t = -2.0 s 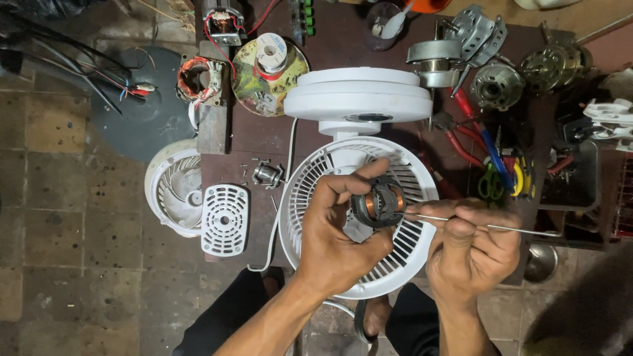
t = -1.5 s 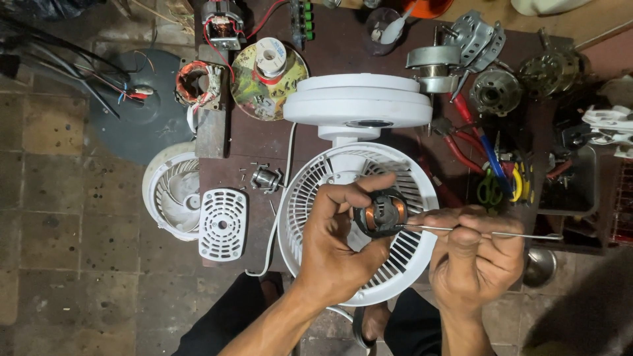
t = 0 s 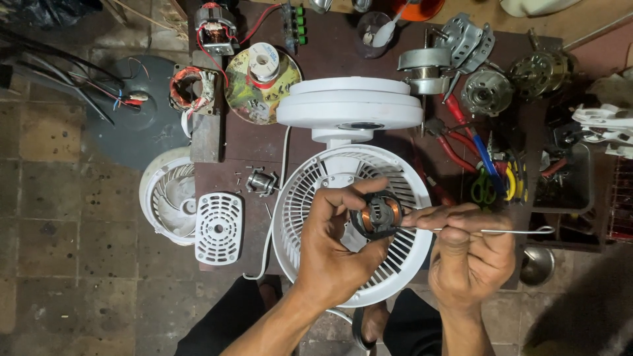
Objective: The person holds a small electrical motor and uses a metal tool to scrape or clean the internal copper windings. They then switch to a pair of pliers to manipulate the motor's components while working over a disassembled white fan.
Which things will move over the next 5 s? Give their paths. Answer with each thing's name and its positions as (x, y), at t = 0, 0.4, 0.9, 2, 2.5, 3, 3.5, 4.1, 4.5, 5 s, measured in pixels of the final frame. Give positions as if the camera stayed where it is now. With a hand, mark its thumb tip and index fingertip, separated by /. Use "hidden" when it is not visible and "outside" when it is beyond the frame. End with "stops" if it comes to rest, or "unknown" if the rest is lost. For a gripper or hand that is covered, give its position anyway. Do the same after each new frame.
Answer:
small black motor stator with copper windings: (377, 216) (372, 212) (365, 212) (359, 189) (361, 192) (361, 193) (354, 218) (371, 249) (371, 248) (348, 202)
thin metal rod with hooked end: (475, 230) (463, 222) (452, 218) (550, 248) (545, 254) hidden hidden (535, 265) stops
yellow-handled needle-nose pliers: (508, 175) (508, 175) (508, 175) (508, 175) (508, 175) (510, 165) (533, 161) (412, 193) (441, 203) (438, 227)
left hand: (387, 239)/(361, 208) (389, 235)/(356, 208) (387, 236)/(352, 202) (345, 190)/(338, 175) (345, 190)/(343, 173) (341, 188)/(346, 168) (341, 211)/(371, 191) (367, 252)/(405, 238) (373, 245)/(414, 219) (331, 206)/(351, 153)
right hand: (449, 228)/(456, 223) (443, 222)/(448, 215) (435, 217)/(442, 213) (526, 207)/(523, 195) (515, 192)/(510, 192) (519, 181)/(519, 182) (543, 205)/(556, 198) (423, 220)/(409, 197) (450, 194)/(431, 193) (431, 228)/(430, 196)

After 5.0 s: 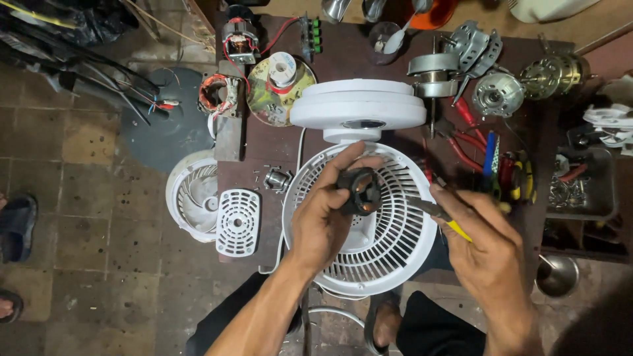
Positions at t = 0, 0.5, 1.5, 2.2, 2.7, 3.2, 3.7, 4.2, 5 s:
small black motor stator with copper windings: (359, 191) (365, 191) (372, 197) (364, 195) (361, 192) (361, 191) (361, 192) stops
yellow-handled needle-nose pliers: (445, 216) (445, 217) (436, 217) (428, 224) (416, 232) (423, 232) (428, 222) (414, 233) (417, 226)
left hand: (343, 194)/(362, 147) (360, 182)/(363, 152) (374, 189)/(385, 170) (374, 188)/(375, 166) (370, 185)/(373, 164) (368, 185)/(372, 160) (368, 184)/(377, 162) (367, 185)/(373, 163) (364, 180)/(375, 164)
right hand: (439, 219)/(437, 187) (454, 203)/(436, 186) (453, 206)/(425, 193) (434, 225)/(418, 203) (425, 246)/(414, 213) (415, 236)/(415, 215) (438, 241)/(418, 199) (421, 241)/(412, 215) (421, 230)/(410, 206)

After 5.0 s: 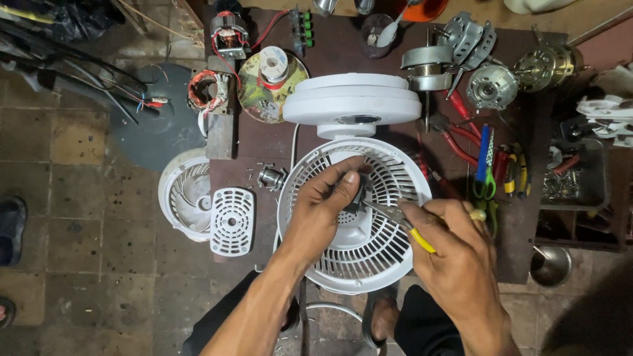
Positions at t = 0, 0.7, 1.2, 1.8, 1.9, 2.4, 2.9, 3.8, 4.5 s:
small black motor stator with copper windings: (352, 192) (359, 191) (362, 196) (361, 193) (360, 194) (358, 200) (357, 201) (367, 205) (370, 203)
yellow-handled needle-nose pliers: (411, 222) (414, 221) (414, 223) (411, 227) (409, 227) (406, 225) (406, 233) (410, 241) (407, 241)
left hand: (357, 177)/(368, 160) (341, 168)/(367, 165) (343, 168)/(371, 169) (342, 174)/(369, 158) (340, 175)/(368, 158) (340, 180)/(368, 163) (344, 183)/(369, 164) (367, 191)/(386, 181) (370, 193)/(387, 181)
right hand: (416, 226)/(404, 202) (423, 218)/(405, 196) (425, 221)/(408, 197) (421, 230)/(413, 200) (418, 232)/(410, 201) (415, 230)/(406, 201) (421, 236)/(400, 209) (412, 252)/(398, 217) (408, 250)/(394, 222)

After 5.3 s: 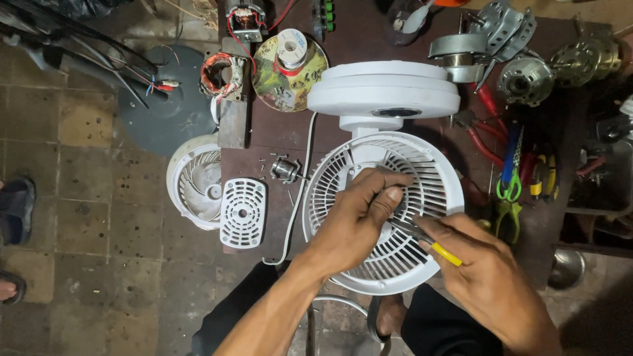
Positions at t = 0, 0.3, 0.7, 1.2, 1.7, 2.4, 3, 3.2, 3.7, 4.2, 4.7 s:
yellow-handled needle-nose pliers: (428, 239) (430, 235) (431, 229) (426, 223) (426, 222) (429, 223) (427, 224) (427, 226) (426, 223) (421, 218) (422, 225)
left hand: (397, 191)/(414, 181) (392, 181)/(413, 182) (388, 175)/(414, 189) (378, 169)/(409, 176) (376, 168)/(405, 171) (381, 173)/(403, 172) (385, 180)/(402, 175) (387, 179)/(404, 176) (381, 170)/(405, 176) (371, 167)/(394, 167) (376, 170)/(403, 173)
right hand: (429, 248)/(415, 218) (431, 246)/(419, 221) (440, 233)/(421, 210) (443, 222)/(418, 207) (446, 223)/(418, 206) (440, 221)/(419, 207) (435, 235)/(414, 203) (429, 237)/(415, 212) (432, 226)/(416, 206) (440, 219)/(412, 201) (411, 232)/(413, 213)

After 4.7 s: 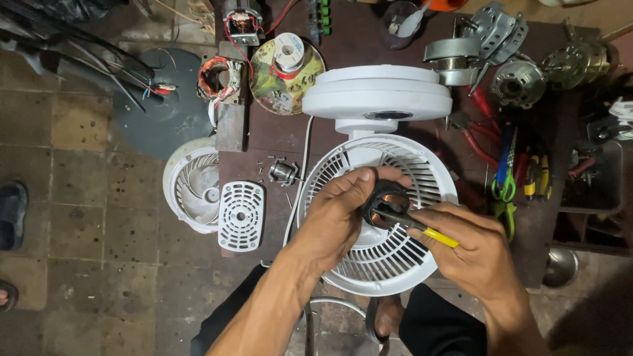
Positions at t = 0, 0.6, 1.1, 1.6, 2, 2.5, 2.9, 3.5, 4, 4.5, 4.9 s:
small black motor stator with copper windings: (386, 204) (389, 204) (385, 209) (386, 207) (387, 207) (377, 205) (365, 202) (364, 199) (369, 203) (371, 207) (370, 208)
yellow-handled needle-nose pliers: (420, 226) (421, 231) (413, 242) (414, 239) (417, 239) (404, 238) (391, 237) (392, 234) (401, 234) (399, 237) (399, 240)
left hand: (374, 173)/(401, 175) (372, 171)/(394, 174) (362, 168)/(399, 182) (362, 166)/(399, 181) (363, 167)/(397, 182) (352, 160)/(386, 183) (340, 161)/(369, 179) (335, 158)/(370, 176) (336, 157)/(380, 179) (336, 155)/(382, 182) (337, 154)/(381, 185)
right hand: (409, 233)/(411, 214) (413, 239)/(416, 222) (404, 247)/(412, 233) (406, 248)/(406, 241) (409, 246)/(405, 253) (392, 245)/(395, 245) (382, 244)/(389, 232) (382, 238)/(389, 226) (389, 242)/(385, 240) (385, 241)/(388, 269) (393, 245)/(381, 255)

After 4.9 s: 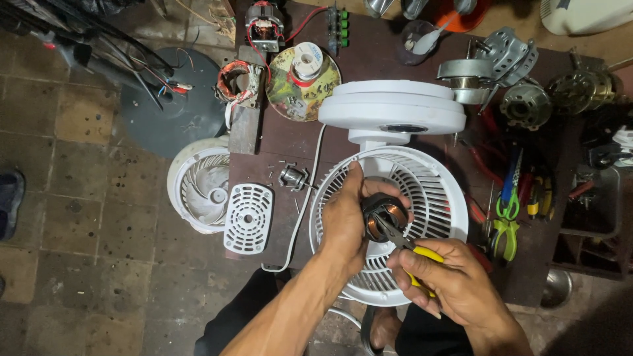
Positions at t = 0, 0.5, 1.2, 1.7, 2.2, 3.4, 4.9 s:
small black motor stator with copper windings: (384, 218) (382, 213) (358, 204) (363, 204) (360, 201) (366, 206) (385, 215)
yellow-handled needle-nose pliers: (408, 250) (414, 245) (478, 209) (468, 211) (482, 215) (580, 237) (441, 244)
left hand: (354, 162)/(396, 195) (344, 164)/(394, 192) (333, 170)/(364, 180) (342, 169)/(369, 183) (344, 171)/(362, 178) (354, 167)/(368, 179) (368, 175)/(394, 191)
right hand: (402, 255)/(389, 264) (410, 257)/(395, 247) (467, 217)/(472, 206) (466, 229)/(471, 197) (475, 214)/(479, 202) (551, 222)/(558, 227) (449, 258)/(439, 211)

